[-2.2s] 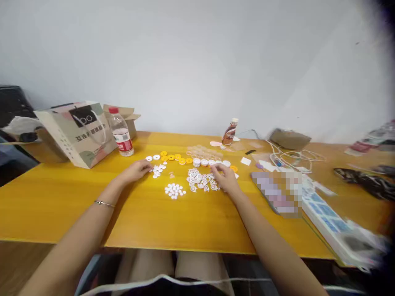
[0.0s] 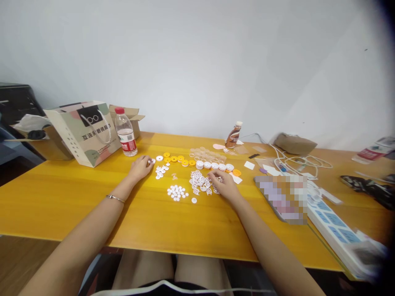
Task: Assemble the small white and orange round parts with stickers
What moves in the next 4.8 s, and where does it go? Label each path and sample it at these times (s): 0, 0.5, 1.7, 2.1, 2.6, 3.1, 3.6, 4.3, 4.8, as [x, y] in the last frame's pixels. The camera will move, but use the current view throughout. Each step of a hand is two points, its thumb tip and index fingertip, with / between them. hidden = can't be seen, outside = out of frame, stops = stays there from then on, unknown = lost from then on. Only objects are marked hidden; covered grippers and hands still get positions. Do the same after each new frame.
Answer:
large white round disc: [152, 161] [152, 162] [194, 199] stops
left hand: [153, 163]/[152, 160] [153, 163]/[155, 161] [198, 209]/[198, 198] [194, 201]/[196, 201] [191, 200]/[194, 198] [174, 179]/[177, 179] [170, 175]/[173, 176] [176, 176]/[173, 177] [192, 198]/[190, 196]
right hand: [211, 174]/[209, 178] [211, 175]/[209, 178] [209, 175]/[207, 179] [208, 176]/[207, 179] [209, 176]/[207, 179] [196, 198]/[196, 196] [193, 199]/[193, 199] stops

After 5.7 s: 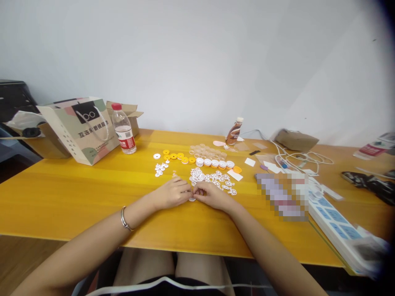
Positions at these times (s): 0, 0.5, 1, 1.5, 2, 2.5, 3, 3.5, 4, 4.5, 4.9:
large white round disc: [192, 198] [193, 198] [193, 197] [193, 196] [193, 197] [194, 198] [195, 198] [195, 199] [195, 199] [194, 198] [195, 191]
left hand: [191, 196]/[189, 196] [192, 202]/[189, 198] [188, 204]/[193, 199] [186, 203]/[193, 199] [187, 202]/[191, 199] [190, 200]/[191, 198] [189, 199]/[193, 199] [191, 201]/[191, 201] [194, 201]/[192, 199] [194, 196]/[192, 196] [192, 190]/[193, 189]
right hand: [195, 195]/[195, 197] [194, 194]/[193, 196] [194, 194]/[194, 196] [196, 194]/[195, 195] [195, 194]/[195, 195] [196, 194]/[196, 195] [197, 195]/[196, 195] [197, 195]/[195, 195] [197, 195]/[195, 195] [197, 195]/[194, 194] [194, 187]/[194, 184]

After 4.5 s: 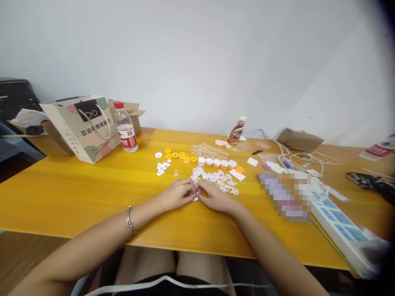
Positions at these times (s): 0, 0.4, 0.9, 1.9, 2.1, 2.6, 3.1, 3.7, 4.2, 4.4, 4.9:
large white round disc: [196, 197] [197, 190] [196, 186] [196, 183] stops
left hand: [196, 195]/[194, 196] [194, 189]/[195, 188] [193, 187]/[194, 186] [172, 187]/[171, 186] [172, 187]/[171, 186] [174, 188]/[174, 186] [176, 188]/[176, 187] [180, 188]/[178, 187] [189, 189]/[192, 187] [189, 189]/[191, 189] [189, 189]/[188, 190]
right hand: [198, 194]/[196, 194] [196, 186]/[196, 184] [195, 185]/[197, 180] [198, 182]/[197, 179] [198, 183]/[197, 179] [198, 182]/[197, 179] [197, 183]/[197, 179] [197, 183]/[197, 179] [195, 183]/[196, 179] [195, 184]/[195, 179] [195, 188]/[194, 179]

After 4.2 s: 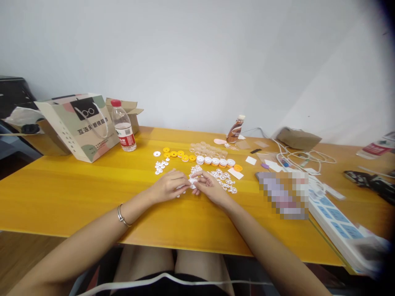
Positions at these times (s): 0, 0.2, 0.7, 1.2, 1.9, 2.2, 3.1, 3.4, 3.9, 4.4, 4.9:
left hand: [187, 188]/[190, 186] [188, 188]/[189, 187] [188, 188]/[186, 189] [180, 177]/[182, 177] [177, 182]/[177, 183] [177, 182]/[177, 183] [176, 182]/[176, 183] [175, 181]/[176, 182] [182, 181]/[183, 180] [186, 179]/[187, 174] [188, 181]/[190, 181]

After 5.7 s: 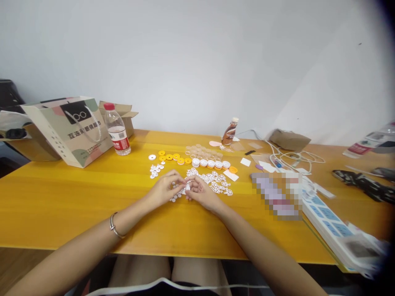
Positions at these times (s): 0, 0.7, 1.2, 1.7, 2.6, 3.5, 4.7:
large white round disc: [186, 187] [186, 189] [184, 188] [183, 190] [181, 205] [187, 216] [189, 182]
orange round disc: [233, 170] [233, 170] [233, 170] [233, 170] [233, 170] [218, 162] [182, 178]
left hand: [184, 186]/[185, 186] [186, 186]/[183, 185] [185, 182]/[183, 182] [181, 173]/[180, 176] [217, 164]/[221, 158] [216, 167]/[217, 167] [182, 185]/[185, 173]
right hand: [185, 191]/[186, 182] [185, 192]/[187, 183] [185, 191]/[188, 183] [184, 196]/[187, 185] [186, 212]/[183, 198] [198, 228]/[186, 209] [186, 187]/[188, 178]

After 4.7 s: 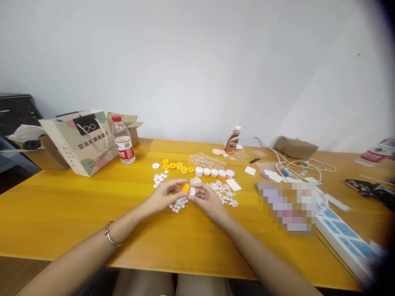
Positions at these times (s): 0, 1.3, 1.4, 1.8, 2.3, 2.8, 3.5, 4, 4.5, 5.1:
large white round disc: [192, 192] [190, 198] [190, 198] [191, 210] [194, 219] stops
orange round disc: [185, 188] [185, 198] [186, 198] [189, 207] [193, 216] stops
small patterned round sticker: hidden hidden hidden hidden hidden [215, 192] [203, 186] [196, 187] [195, 189] [196, 191]
left hand: [186, 195]/[188, 182] [188, 205]/[191, 194] [188, 205]/[191, 194] [189, 215]/[195, 203] [194, 223]/[196, 215] [190, 198]/[194, 196] [192, 195]/[193, 194] [194, 191]/[197, 183] [193, 190]/[198, 184] [194, 194]/[197, 189]
right hand: [189, 197]/[192, 188] [186, 207]/[190, 196] [186, 207]/[191, 195] [204, 188]/[206, 185] [218, 195]/[220, 191] [216, 192]/[219, 193] [202, 185]/[205, 185] [199, 188]/[198, 185] [197, 191]/[197, 189] [197, 191]/[197, 190]

